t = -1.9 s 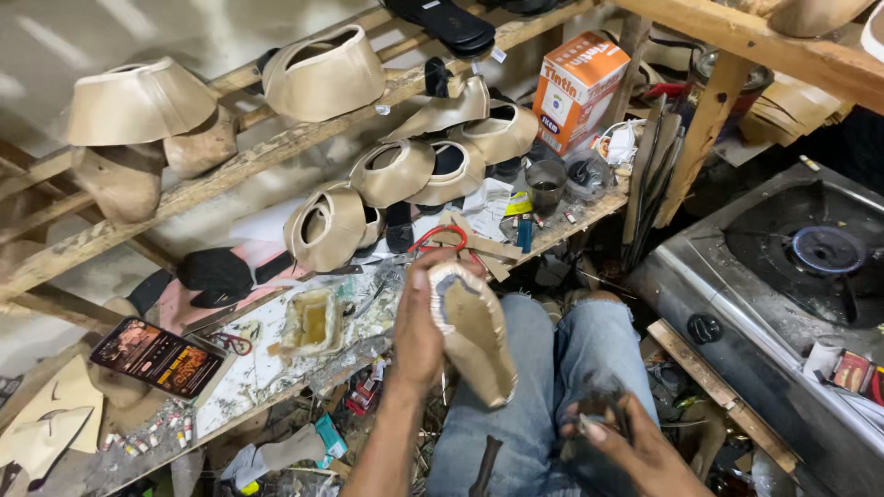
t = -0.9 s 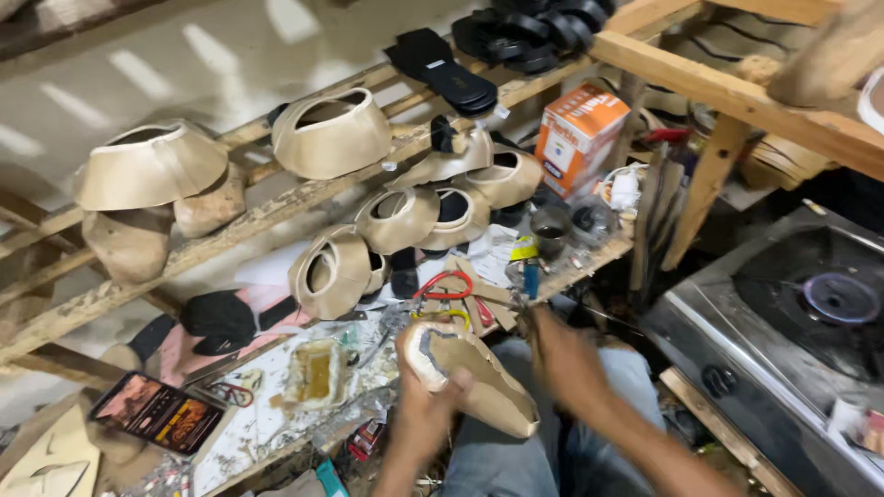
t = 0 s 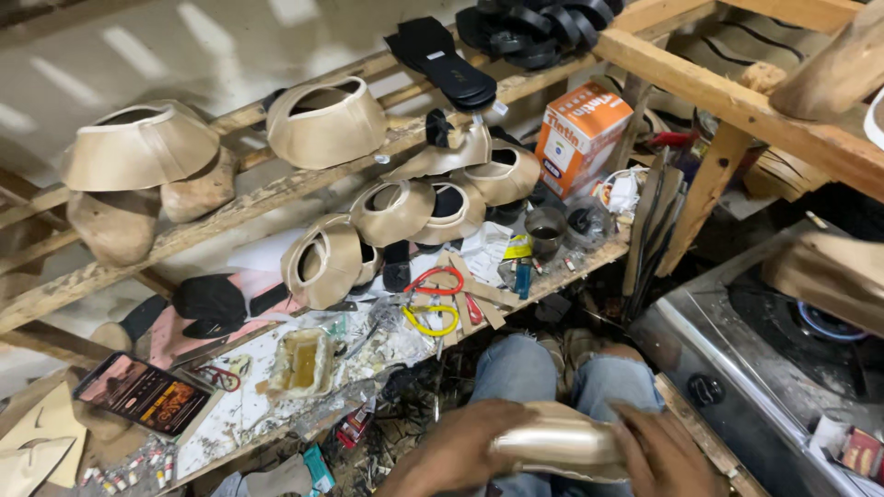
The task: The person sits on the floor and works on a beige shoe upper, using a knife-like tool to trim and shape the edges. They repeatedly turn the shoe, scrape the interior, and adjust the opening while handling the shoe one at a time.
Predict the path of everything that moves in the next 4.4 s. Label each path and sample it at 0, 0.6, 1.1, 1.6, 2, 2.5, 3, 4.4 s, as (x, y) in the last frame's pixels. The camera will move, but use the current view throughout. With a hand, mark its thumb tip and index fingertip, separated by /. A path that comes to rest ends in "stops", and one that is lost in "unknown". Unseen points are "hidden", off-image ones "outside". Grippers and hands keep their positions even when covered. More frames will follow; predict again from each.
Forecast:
beige shoe on a last: (555, 442) (553, 403) (564, 416) (563, 411) (554, 406) (581, 413) (590, 413) (571, 390)
dark metal hammer: outside outside outside outside outside outside (662, 428) hidden
brown cardboard strip: (490, 293) (481, 254) (548, 417) (551, 405) (549, 405) (571, 405) (579, 402) (570, 401)
left hand: (517, 467)/(539, 419) (536, 414)/(522, 369) (538, 433)/(523, 378) (530, 396)/(521, 370) (530, 392)/(520, 373) (516, 371)/(514, 355) (539, 368)/(534, 339) (544, 434)/(523, 373)
right hand: (617, 424)/(621, 402) (501, 265)/(503, 261) (590, 433)/(582, 422) (594, 425)/(583, 411) (580, 417)/(583, 407) outside (657, 464)/(656, 459) (565, 444)/(593, 388)

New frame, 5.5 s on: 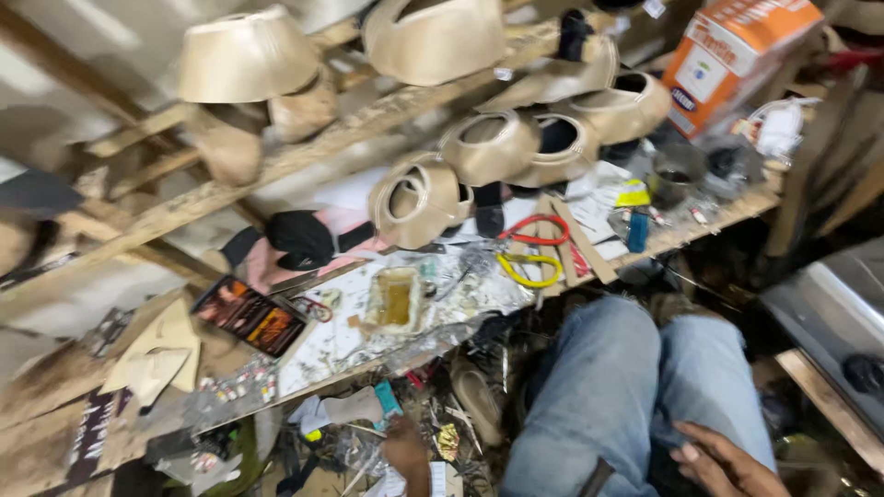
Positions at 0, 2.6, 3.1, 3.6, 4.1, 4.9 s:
wooden shoe last: hidden hidden (725, 365) outside outside (640, 402)
stack of tan and black insoles: (822, 173) (822, 173) (822, 173) (822, 173) (822, 173) (846, 152)
left hand: (394, 402)/(384, 402) (152, 338)/(86, 356) outside/(702, 449) (554, 349)/(558, 342) (651, 392)/(650, 361) (589, 382)/(596, 372)
right hand: (680, 431)/(673, 420) (534, 357)/(520, 335) (724, 379)/(692, 355) outside outside (801, 190)/(874, 176)

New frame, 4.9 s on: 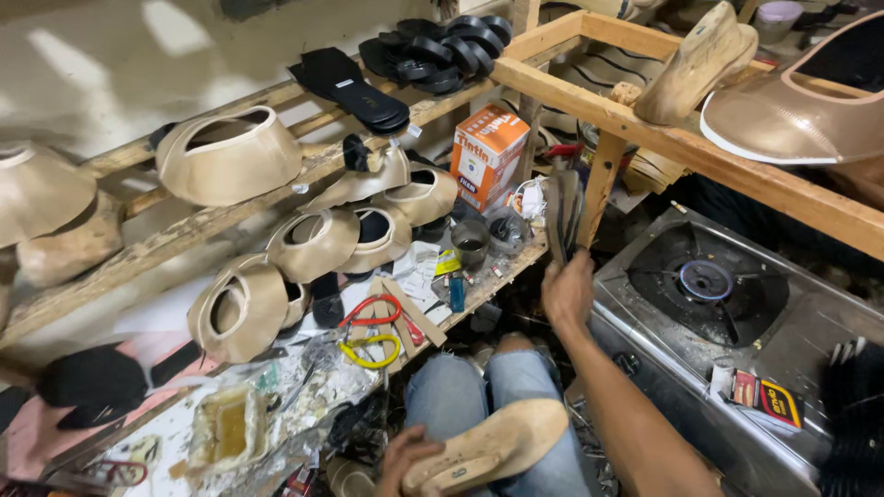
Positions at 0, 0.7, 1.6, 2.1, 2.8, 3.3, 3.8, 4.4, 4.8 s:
wooden shoe last: (490, 447) (515, 430) (510, 421) (510, 421) (510, 421) (523, 424) stops
beige shoe upper: (366, 181) (366, 181) (366, 181) (441, 200) (722, 311) (729, 322) (715, 279) (581, 450) (522, 357)
stack of tan and black insoles: (564, 218) (565, 181) (540, 186) stops
left hand: (444, 444)/(451, 432) (462, 436)/(465, 423) (378, 258)/(356, 236) (371, 247)/(351, 236) (459, 307)/(457, 278) (452, 459)/(452, 399) (457, 436)/(446, 383) (577, 433)/(583, 382) (424, 369)/(433, 341)
right hand: (547, 248)/(583, 232) (551, 214)/(581, 173) (363, 185)/(388, 124) (483, 218)/(496, 188) (748, 385)/(769, 357) (755, 372)/(791, 350) (724, 312)/(769, 291) (653, 416)/(638, 376) (606, 319)/(589, 329)

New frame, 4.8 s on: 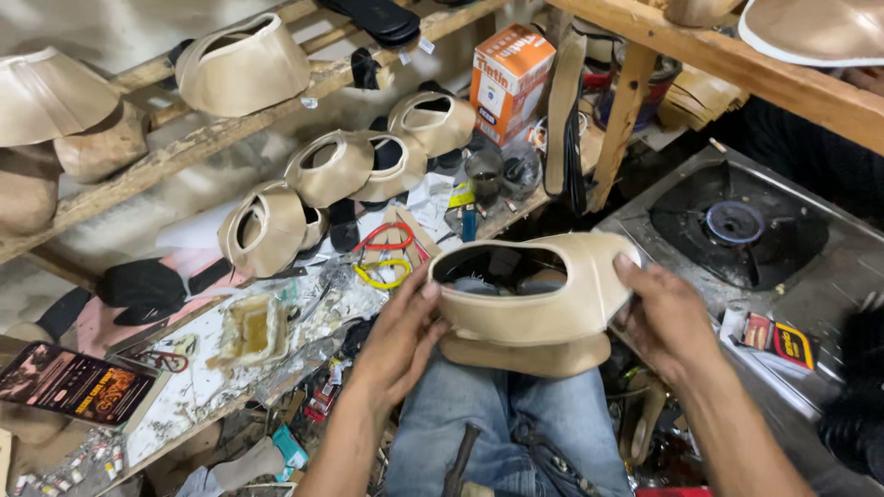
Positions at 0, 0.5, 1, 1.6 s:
beige shoe upper: (532, 287) (541, 352) (538, 355) (534, 341)
left hand: (431, 289)/(444, 268) (470, 361)/(446, 331) (466, 359)/(446, 337) (446, 342)/(438, 324)
right hand: (622, 253)/(604, 264) (618, 347)/(606, 339) (620, 355)/(609, 352) (633, 344)/(626, 333)

